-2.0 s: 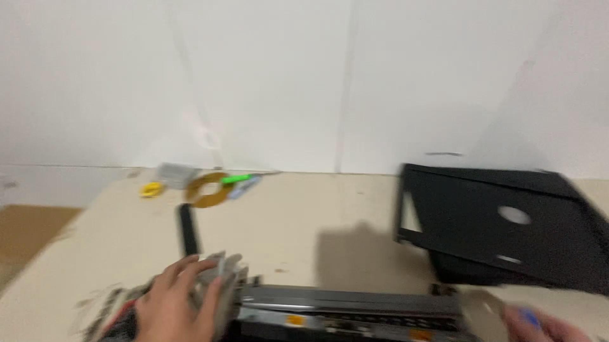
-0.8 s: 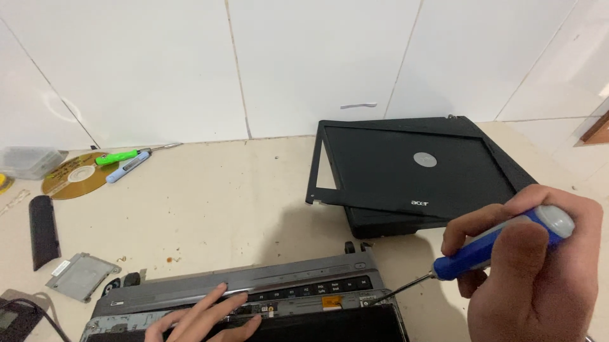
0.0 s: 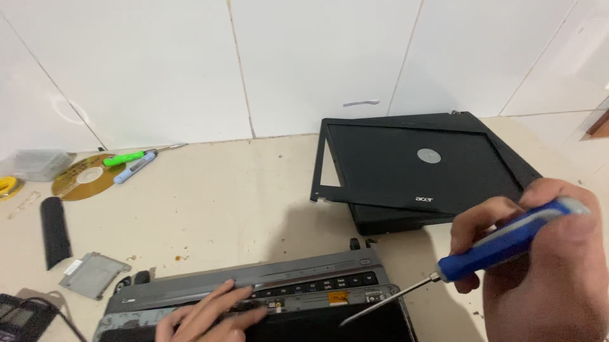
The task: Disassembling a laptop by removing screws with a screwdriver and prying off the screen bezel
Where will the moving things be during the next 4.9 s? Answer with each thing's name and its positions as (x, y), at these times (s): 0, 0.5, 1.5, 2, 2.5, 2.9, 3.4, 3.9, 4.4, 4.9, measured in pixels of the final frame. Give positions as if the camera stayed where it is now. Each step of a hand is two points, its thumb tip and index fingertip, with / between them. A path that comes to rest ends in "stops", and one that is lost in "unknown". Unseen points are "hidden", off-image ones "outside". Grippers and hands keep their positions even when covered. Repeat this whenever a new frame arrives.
blue and grey screwdriver: (476, 258) (406, 287) (274, 322) (268, 320) (242, 321) (217, 293) (366, 333) outside outside outside
left hand: (240, 318)/(271, 314) (248, 287)/(247, 317) (285, 322)/(320, 311) (281, 318)/outside (258, 316)/outside (218, 294)/(251, 320) outside outside outside outside
right hand: (571, 201)/(525, 203) (489, 237)/(455, 221) outside/(279, 341) outside/(272, 324) outside outside (371, 336)/(343, 317) outside outside outside

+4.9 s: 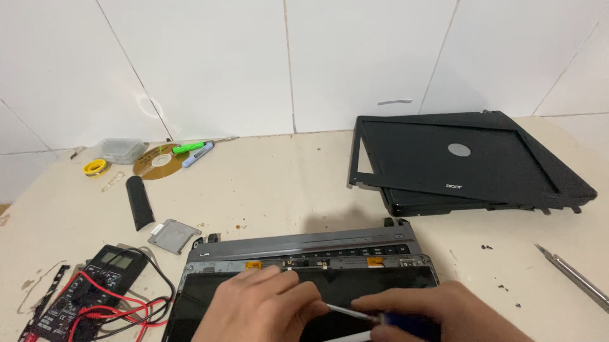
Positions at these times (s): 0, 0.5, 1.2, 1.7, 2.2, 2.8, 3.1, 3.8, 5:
blue and grey screwdriver: (388, 320) (382, 323) (390, 245) (524, 213) (502, 219) (467, 227) (480, 225) (455, 242) (450, 218)
left hand: (321, 305)/(309, 309) (334, 300)/(308, 322) (334, 284)/(323, 292) (321, 303)/(322, 294) (324, 314)/(320, 293) (324, 317)/(322, 290) (322, 315)/(320, 293) (327, 334)/(324, 288) (315, 315)/(322, 287)
right hand: (371, 331)/(354, 313) (381, 334)/(359, 310) (458, 217)/(408, 211) outside/(533, 202) (601, 173)/(516, 215) (538, 169)/(465, 234) (552, 166)/(487, 231) (499, 208)/(446, 229) (486, 157)/(457, 173)

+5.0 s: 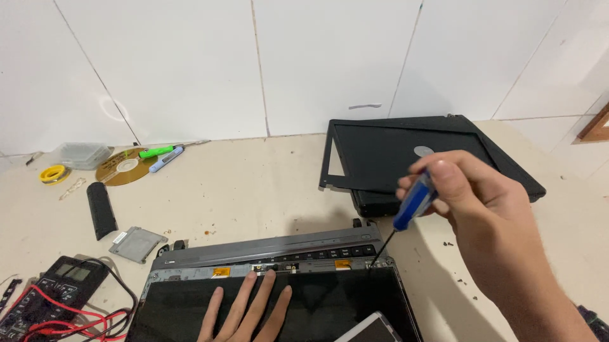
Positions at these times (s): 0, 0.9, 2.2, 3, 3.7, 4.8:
blue and grey screwdriver: (404, 217) (399, 213) (404, 217) (409, 214) (387, 222) (411, 216)
left hand: (283, 318)/(290, 289) (269, 318)/(280, 277) (284, 323)/(282, 278) (267, 307)/(280, 277) (287, 313)/(283, 277) (382, 279)/(371, 268)
right hand: (433, 159)/(410, 174) (431, 158)/(390, 168) (436, 160)/(410, 185) (432, 150)/(410, 186) (389, 171)/(377, 176) (419, 156)/(403, 198)

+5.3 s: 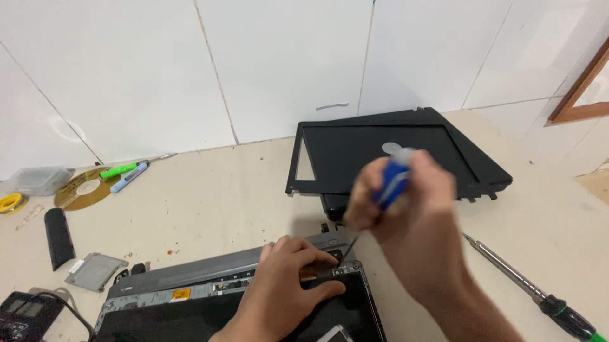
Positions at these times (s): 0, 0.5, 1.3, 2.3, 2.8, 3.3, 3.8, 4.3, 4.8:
blue and grey screwdriver: (379, 201) (384, 205) (383, 204) (382, 206) (383, 206) (364, 223) (354, 212) (350, 215) (338, 224)
left hand: (346, 284)/(338, 266) (344, 284)/(341, 268) (345, 285)/(340, 271) (346, 287)/(341, 272) (345, 286)/(341, 270) (346, 285)/(340, 270) (347, 250)/(361, 259) (342, 251)/(350, 255) (347, 261)/(347, 259)
right hand: (413, 151)/(377, 193) (418, 157)/(383, 197) (417, 158)/(383, 197) (419, 156)/(381, 198) (421, 157)/(383, 198) (388, 180)/(353, 223) (366, 148)/(344, 206) (347, 144)/(368, 194) (335, 142)/(327, 208)

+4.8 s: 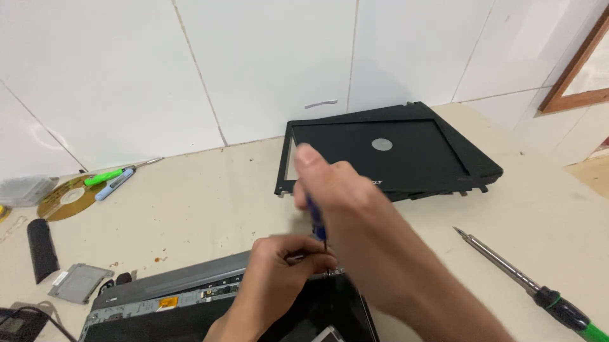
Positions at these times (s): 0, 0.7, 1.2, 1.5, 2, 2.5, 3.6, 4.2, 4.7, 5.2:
blue and grey screwdriver: (320, 228) (334, 224) (326, 222) (331, 227) (330, 222) (340, 216) (411, 212) (451, 211) (471, 263) (444, 269)
left hand: (332, 264)/(332, 262) (328, 257)/(339, 262) (330, 257)/(332, 254) (334, 261)/(329, 267) (331, 251)/(343, 255) (320, 237)/(330, 243) (290, 254)/(320, 243) (298, 265)/(337, 270) (290, 255)/(324, 264) (272, 329)/(278, 319)
right hand: (308, 144)/(303, 213) (351, 165)/(328, 202) (329, 166)/(307, 198) (309, 169)/(303, 196) (322, 140)/(329, 206) (358, 152)/(327, 178) (469, 160)/(440, 171) (503, 143)/(476, 157) (414, 187)/(425, 221) (392, 205)/(396, 230)

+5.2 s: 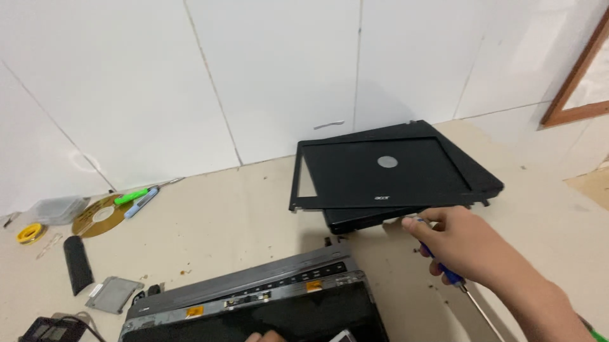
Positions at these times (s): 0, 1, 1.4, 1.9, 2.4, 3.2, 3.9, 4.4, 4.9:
blue and grey screwdriver: (455, 279) (409, 316) (387, 334) stops
white and dark grey rectangular device: (343, 337) (245, 283) (354, 249) (347, 261) (365, 250) (355, 251) (357, 247) (339, 253) (327, 260)
left hand: (295, 336)/(300, 327) (246, 313)/(234, 267) outside/(237, 294) (180, 339)/(153, 321) outside/(157, 324) outside/(157, 324) outside/(161, 318) (186, 341)/(159, 322) (189, 336)/(166, 320)
right hand: (404, 220)/(408, 243) (328, 261)/(323, 251) (342, 237)/(355, 254) (342, 245)/(353, 254) (348, 242)/(367, 273) (348, 261)/(350, 257) (352, 252)/(360, 260) (343, 263)/(335, 262) (327, 272)/(316, 271)

